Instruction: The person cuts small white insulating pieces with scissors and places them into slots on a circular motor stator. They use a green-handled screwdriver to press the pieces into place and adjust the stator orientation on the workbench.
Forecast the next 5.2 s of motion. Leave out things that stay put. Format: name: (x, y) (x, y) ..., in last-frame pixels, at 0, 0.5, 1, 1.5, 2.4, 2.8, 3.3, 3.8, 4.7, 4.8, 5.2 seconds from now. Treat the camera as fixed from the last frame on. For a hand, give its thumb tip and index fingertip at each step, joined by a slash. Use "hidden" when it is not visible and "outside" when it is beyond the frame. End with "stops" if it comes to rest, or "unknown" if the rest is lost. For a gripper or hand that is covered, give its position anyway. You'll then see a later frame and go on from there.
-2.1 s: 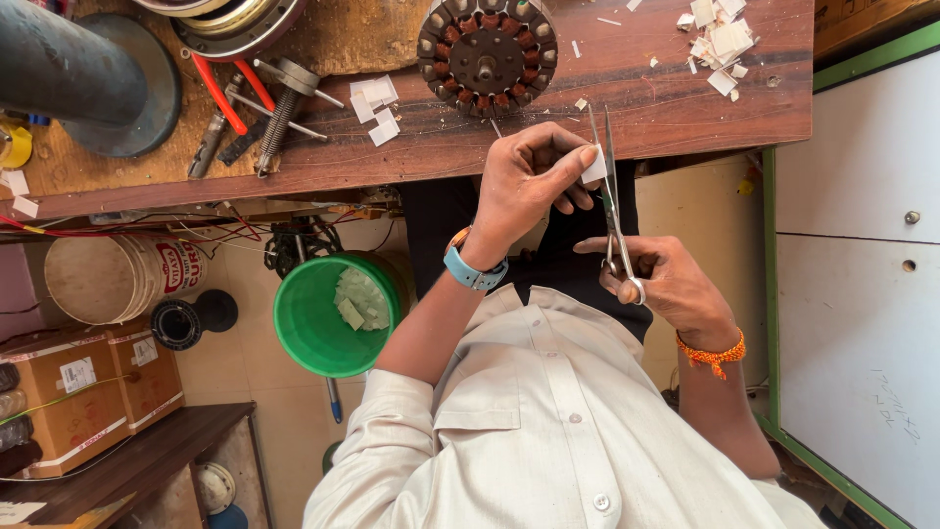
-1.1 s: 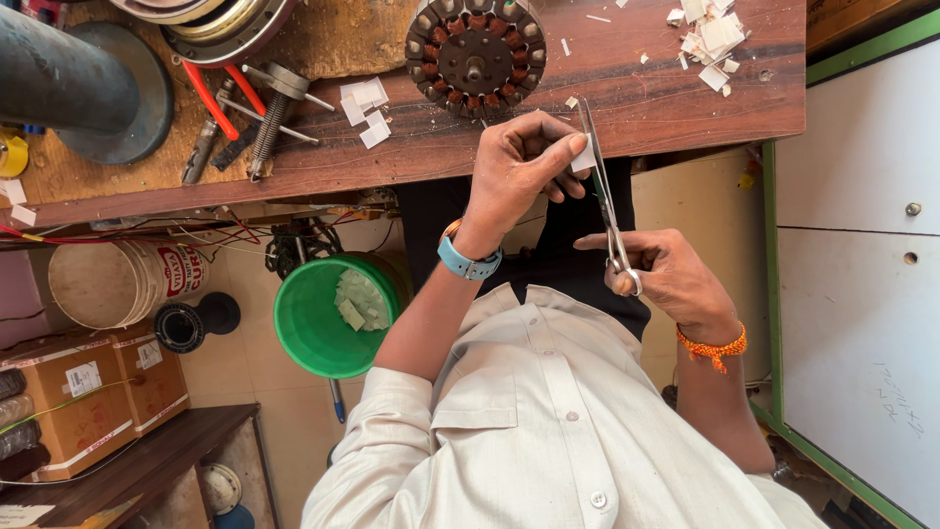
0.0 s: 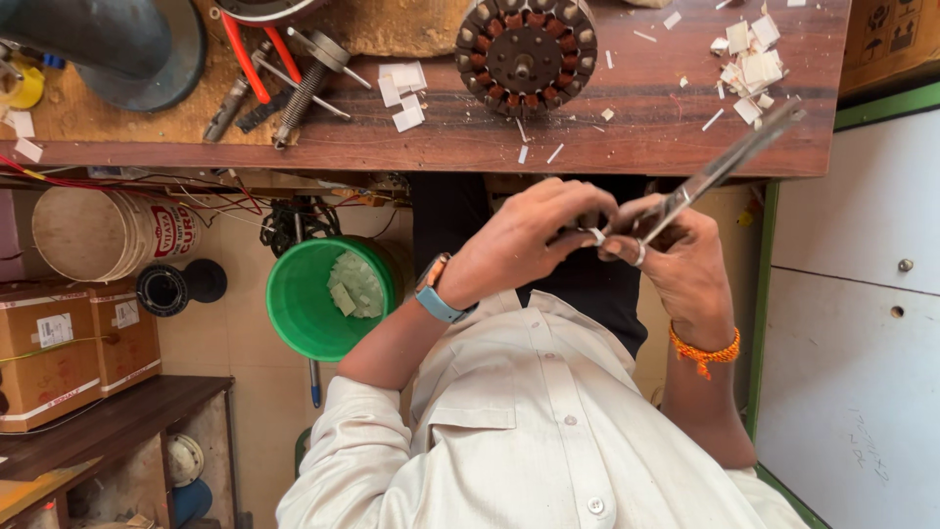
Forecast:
metal scissors: (684, 195) (684, 194) (682, 160) (598, 206) (585, 214) (590, 214) (593, 211) (642, 183) (705, 150) (715, 147) (712, 119)
small white insulating piece: (593, 234) (587, 210) (580, 188) (554, 160) (567, 164) (573, 162) (573, 160) (546, 128) (619, 191) (625, 190) (634, 157)
left hand: (596, 238)/(614, 193) (601, 234)/(601, 228) (577, 198)/(583, 172) (549, 148)/(554, 141) (561, 146)/(565, 143) (568, 143)/(571, 143) (568, 143)/(573, 145) (542, 115)/(557, 106) (608, 198)/(612, 170) (611, 195)/(621, 176) (621, 165)/(629, 148)
right hand: (612, 240)/(617, 218) (601, 238)/(610, 206) (592, 199)/(599, 175) (587, 280)/(552, 242) (574, 307)/(555, 257) (572, 300)/(559, 258) (579, 301)/(567, 267) (614, 274)/(594, 235) (631, 183)/(642, 172) (642, 182)/(657, 173) (644, 155)/(648, 141)

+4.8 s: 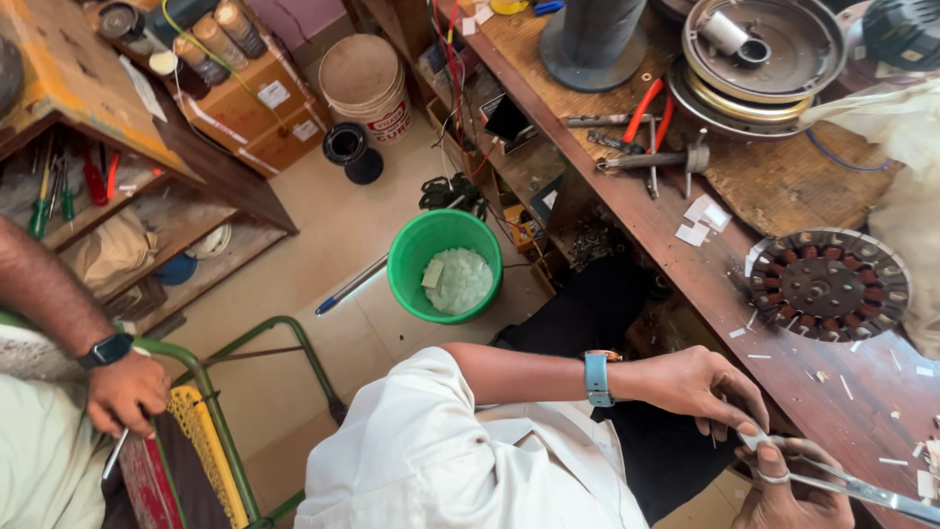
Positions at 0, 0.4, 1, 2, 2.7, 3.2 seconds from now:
metal scissors: (855, 488) (865, 468) (791, 416) (698, 430) (662, 400) outside
small white insulating piece: (754, 438) (778, 425) (793, 350) (724, 353) (705, 349) (700, 321)
left hand: (754, 429)/(770, 425) (776, 418)/(791, 415) (778, 347)/(788, 340) (720, 343)/(728, 340) (699, 338)/(698, 341) (692, 319)/(704, 311)
right hand: (767, 448)/(781, 454) (782, 432)/(789, 427) (725, 429)/(702, 382) (626, 468)/(653, 414) (610, 449)/(622, 424) (762, 525)/(776, 501)

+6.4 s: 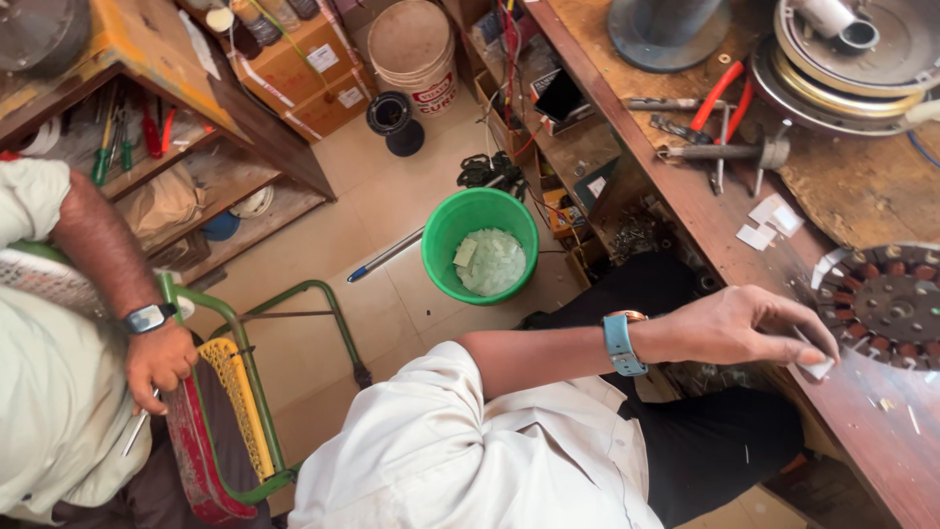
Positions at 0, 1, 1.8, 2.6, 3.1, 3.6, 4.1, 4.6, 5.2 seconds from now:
metal scissors: hidden (811, 431) (810, 434) outside outside stops
small white insulating piece: (817, 364) (845, 387) (838, 393) (799, 388) (776, 421) (758, 399) (731, 369) (747, 376) (781, 388)
left hand: (818, 367)/(831, 363) (849, 378)/(856, 379) (846, 385)/(848, 386) (788, 381)/(806, 379) (760, 412)/(771, 410) (749, 386)/(752, 387) (729, 366)/(736, 359) (746, 373)/(756, 364) (772, 384)/(777, 377)
right hand: (912, 446)/outside (687, 471)/(718, 423) (684, 475)/(713, 426) outside (779, 431)/(802, 424) (764, 410)/(778, 411) (724, 382)/(743, 375) (751, 382)/(758, 374) (774, 393)/(791, 378)

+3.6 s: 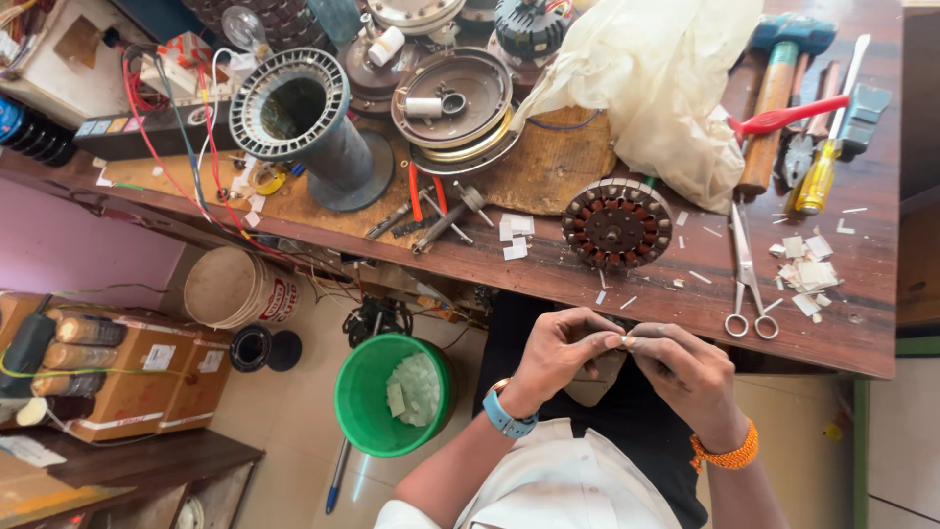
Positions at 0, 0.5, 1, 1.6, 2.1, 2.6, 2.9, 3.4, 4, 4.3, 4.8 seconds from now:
small white insulating piece: (626, 341) (593, 337) (606, 332) (634, 318) (635, 318) (636, 336) (634, 341) (608, 331) (623, 325) (629, 335) (632, 336)
left hand: (615, 336)/(620, 333) (587, 337)/(587, 328) (600, 332)/(598, 321) (625, 322)/(623, 314) (628, 319)/(637, 308) (632, 337)/(630, 325) (633, 339)/(630, 335) (601, 331)/(602, 331) (615, 334)/(610, 322) (618, 347)/(616, 334) (626, 346)/(620, 335)
right hand: (634, 346)/(637, 341) (600, 349)/(605, 332) (614, 331)/(615, 321) (634, 324)/(635, 303) (639, 322)/(649, 305) (646, 343)/(647, 328) (642, 346)/(647, 336) (616, 336)/(621, 327) (629, 335)/(631, 310) (636, 342)/(635, 317) (640, 336)/(641, 319)

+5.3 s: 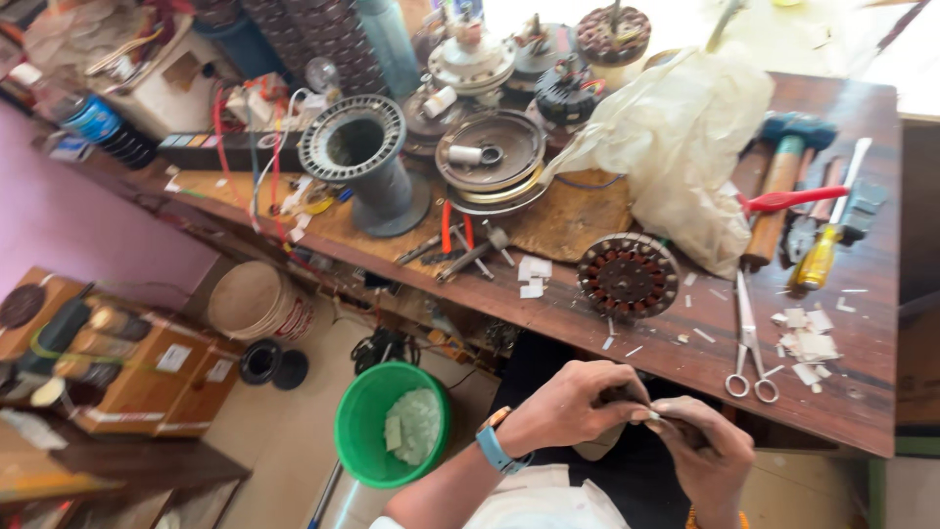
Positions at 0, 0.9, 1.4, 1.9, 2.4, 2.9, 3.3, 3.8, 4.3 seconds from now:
small white insulating piece: (651, 416) (610, 433) (648, 448) (637, 452) (668, 406) (643, 381) (638, 402) (670, 386) (677, 353)
circular motor stator with copper windings: (627, 276) (627, 276) (627, 276) (642, 288) (636, 335) (642, 338) (644, 343) (645, 337) (652, 334)
left hand: (644, 416)/(642, 399) (606, 432)/(599, 417) (591, 332)/(595, 278) (624, 296)/(616, 265) (622, 354)/(625, 325) (631, 368)/(637, 330) (633, 377)/(655, 345) (648, 359)/(662, 330) (650, 355)/(659, 327)
right hand: (653, 414)/(665, 401) (621, 435)/(622, 440) (656, 449)/(656, 452) (642, 458)/(648, 455) (669, 401)/(686, 405) (648, 375)/(662, 383) (642, 391)/(659, 404) (672, 375)/(687, 380) (690, 354)/(697, 354)

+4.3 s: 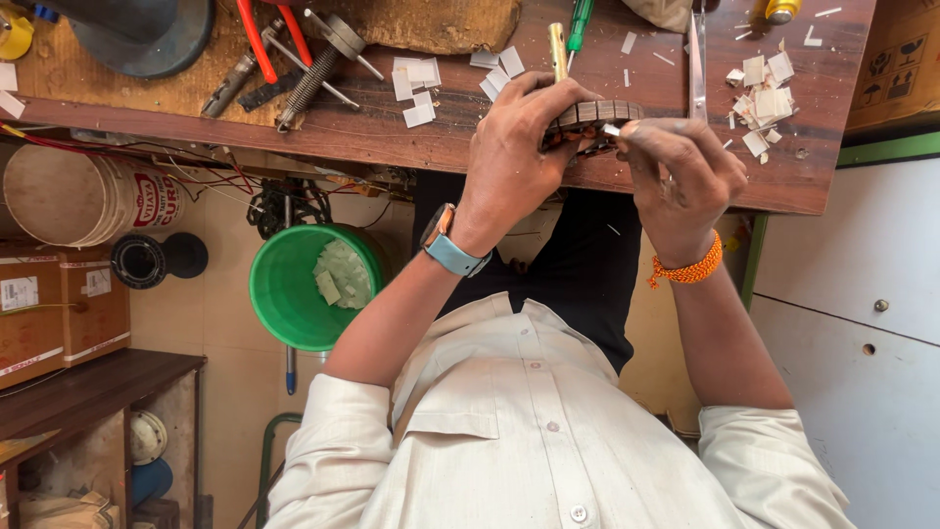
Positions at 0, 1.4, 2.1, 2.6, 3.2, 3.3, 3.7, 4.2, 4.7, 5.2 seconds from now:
small white insulating piece: (611, 131) (604, 140) (609, 152) (594, 169) (610, 163) (616, 162) (627, 159) hidden hidden hidden
circular motor stator with copper windings: (586, 122) (598, 129) (592, 139) (591, 157) (603, 148) (609, 147) (622, 146) (621, 132) (606, 107) (605, 109)
left hand: (577, 139)/(587, 100) (599, 150)/(609, 102) (590, 163)/(597, 122) (574, 178)/(592, 130) (594, 175)/(606, 125) (599, 175)/(610, 125) (612, 174)/(621, 124) (620, 161)/(619, 116) (603, 133)/(600, 100) (595, 139)/(603, 97)
right hand: (626, 128)/(636, 127) (617, 143)/(621, 139) (614, 148)/(627, 146) (610, 171)/(616, 169) (644, 176)/(624, 166) (651, 174)/(630, 162) (663, 174)/(641, 158) (656, 167)/(635, 146) (631, 140)/(608, 118) (624, 147)/(608, 123)

